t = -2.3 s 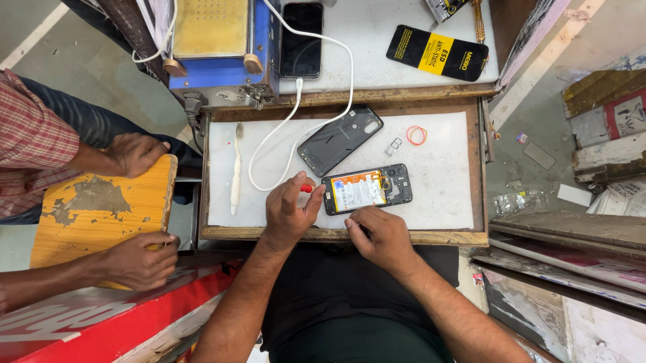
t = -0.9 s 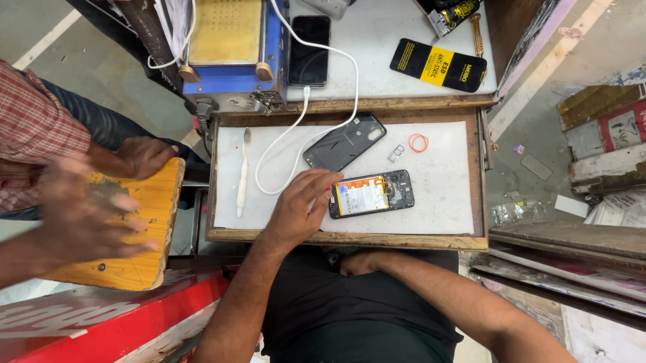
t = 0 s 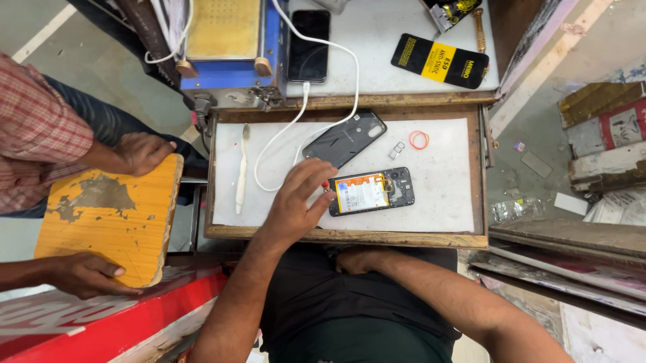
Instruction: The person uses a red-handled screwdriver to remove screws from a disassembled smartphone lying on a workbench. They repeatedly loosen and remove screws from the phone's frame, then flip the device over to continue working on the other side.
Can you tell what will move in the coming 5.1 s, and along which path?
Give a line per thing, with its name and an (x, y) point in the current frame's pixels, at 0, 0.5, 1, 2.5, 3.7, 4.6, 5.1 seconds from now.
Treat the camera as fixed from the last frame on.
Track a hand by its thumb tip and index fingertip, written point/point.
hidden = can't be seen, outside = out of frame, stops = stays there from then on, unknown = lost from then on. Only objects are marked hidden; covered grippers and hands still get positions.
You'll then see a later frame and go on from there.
red-handled screwdriver: (326, 186) (332, 190) (311, 156) (302, 199) (307, 202) (310, 207) (305, 205)
left hand: (326, 191)/(330, 171) (333, 194)/(338, 174) (325, 158)/(305, 127) (314, 202)/(289, 173) (321, 204)/(293, 177) (325, 208)/(300, 185) (318, 204)/(290, 180)
right hand: (335, 293)/(330, 285) (334, 289)/(332, 285) (332, 272)/(324, 264) (465, 157)/(436, 185) (412, 182)/(414, 185) (450, 169)/(421, 186) (420, 179)/(413, 189)

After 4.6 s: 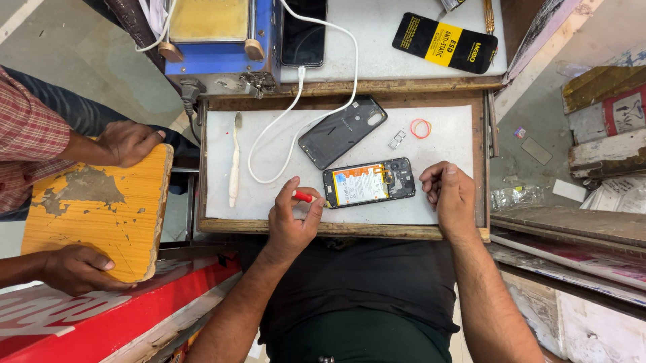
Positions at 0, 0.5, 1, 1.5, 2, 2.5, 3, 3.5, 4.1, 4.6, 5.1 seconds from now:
red-handled screwdriver: (308, 198) (303, 195) (324, 197) (335, 210) (347, 214) (351, 179) (375, 179) hidden hidden hidden hidden
left hand: (323, 198)/(297, 176) (316, 194)/(287, 170) (337, 203)/(307, 176) (350, 216)/(323, 190) (359, 218)/(344, 201) (367, 185)/(348, 160) (387, 186)/(377, 159) (389, 189)/(402, 169) (389, 188)/(409, 169) stops
right hand: (452, 158)/(422, 175) (421, 168)/(413, 178) (358, 218)/(358, 201) (358, 222)/(363, 213) (359, 222)/(364, 213) (415, 190)/(401, 179) (445, 179)/(426, 172) (403, 186)/(398, 175) (400, 184)/(393, 171) (393, 191)/(391, 171) (395, 191)/(390, 171)

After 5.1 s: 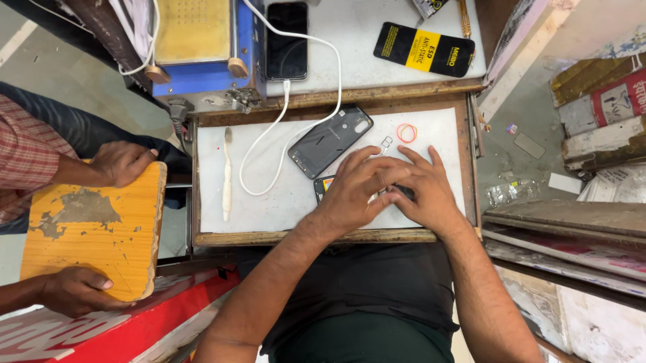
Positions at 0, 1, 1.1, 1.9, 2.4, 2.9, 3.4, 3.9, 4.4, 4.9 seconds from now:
red-handled screwdriver: hidden hidden hidden (317, 123) (341, 157) (346, 158) (348, 159) (366, 176) (374, 177) (381, 167)
left hand: (385, 193)/(403, 174) (387, 191)/(402, 174) (386, 190)/(400, 173) (330, 119)/(307, 85) (352, 160)/(329, 127) (357, 160)/(337, 127) (358, 161)/(339, 127) (375, 182)/(387, 167) (382, 180)/(394, 157) (385, 177)/(396, 154)
right hand: (389, 195)/(382, 175) (392, 192)/(383, 173) (392, 192)/(383, 173) (393, 183)/(384, 169) (391, 189)/(381, 177) (397, 190)/(381, 181) (398, 190)/(381, 183) (405, 180)/(394, 170) (411, 173)/(399, 165) (409, 176)/(396, 167)

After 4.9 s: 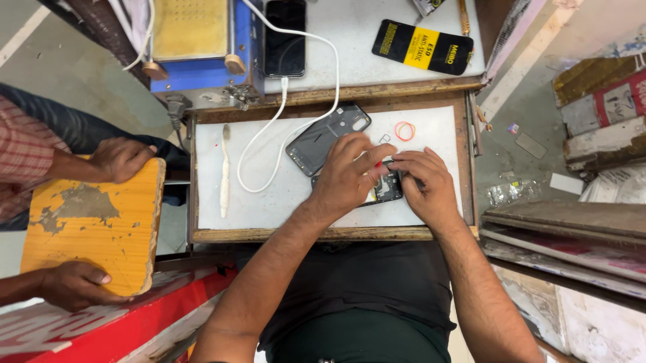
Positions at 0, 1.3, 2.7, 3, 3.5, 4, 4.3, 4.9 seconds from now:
red-handled screwdriver: (380, 165) (379, 171) (321, 121) (319, 125) (324, 144) (360, 157) (370, 165) (390, 177)
left hand: (384, 176)/(394, 152) (383, 176)/(395, 156) (339, 127)/(323, 85) (331, 124)/(309, 83) (338, 148)/(306, 112) (373, 166)/(345, 128) (379, 174)/(362, 139) (388, 180)/(387, 157)
right hand: (408, 175)/(395, 166) (406, 175)/(394, 165) (404, 170)/(392, 161) (406, 170)/(395, 163) (395, 178)/(393, 165) stops

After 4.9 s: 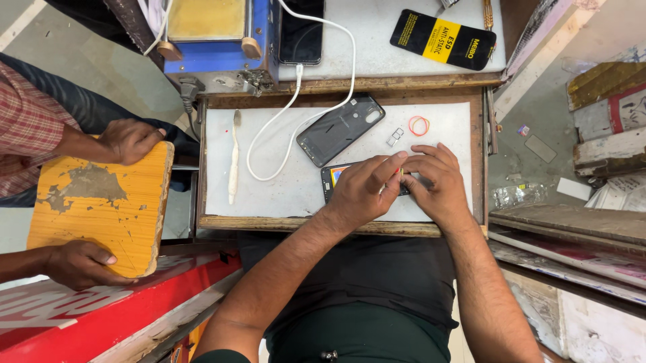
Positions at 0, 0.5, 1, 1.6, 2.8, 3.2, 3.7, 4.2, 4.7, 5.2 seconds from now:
red-handled screwdriver: (400, 172) (300, 186) (310, 194) (311, 189) (384, 152) (398, 165) hidden hidden hidden hidden
left hand: (397, 175)/(398, 152) (310, 187)/(284, 167) (319, 198)/(302, 179) (321, 190)/(302, 172) (392, 159)/(387, 126) (404, 173)/(405, 144) (409, 175)/(419, 148) (419, 169)/(437, 146) (420, 166)/(433, 144) (423, 167)/(439, 146)
right hand: (401, 178)/(402, 165) (407, 172)/(402, 160) (408, 174)/(402, 163) (407, 173)/(403, 163) (427, 171)/(410, 151) (427, 173)/(410, 151) (428, 172)/(414, 145) (424, 166)/(423, 144) (425, 164)/(438, 124) (425, 167)/(439, 128)

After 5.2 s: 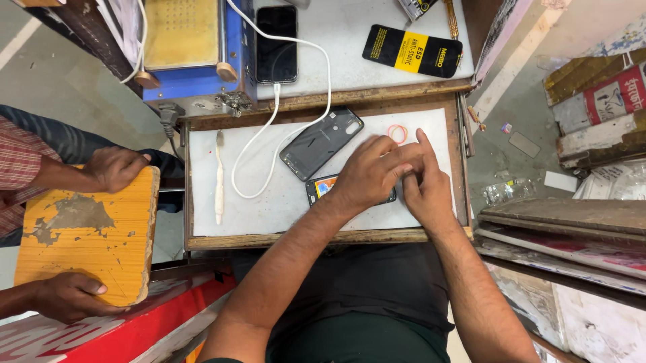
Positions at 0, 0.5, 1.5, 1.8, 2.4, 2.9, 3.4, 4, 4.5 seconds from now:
red-handled screwdriver: hidden (402, 165) (324, 133) (305, 129) (323, 153) (360, 173) stops
left hand: (406, 172)/(420, 151) (407, 175)/(417, 148) (343, 133)/(323, 99) (318, 124)/(292, 94) (337, 153)/(311, 124) (373, 179)/(352, 147) (373, 181)/(353, 149) stops
right hand: (410, 172)/(419, 133) (412, 171)/(425, 129) (414, 173)/(420, 128) (413, 175)/(416, 133) (401, 174)/(390, 158) stops

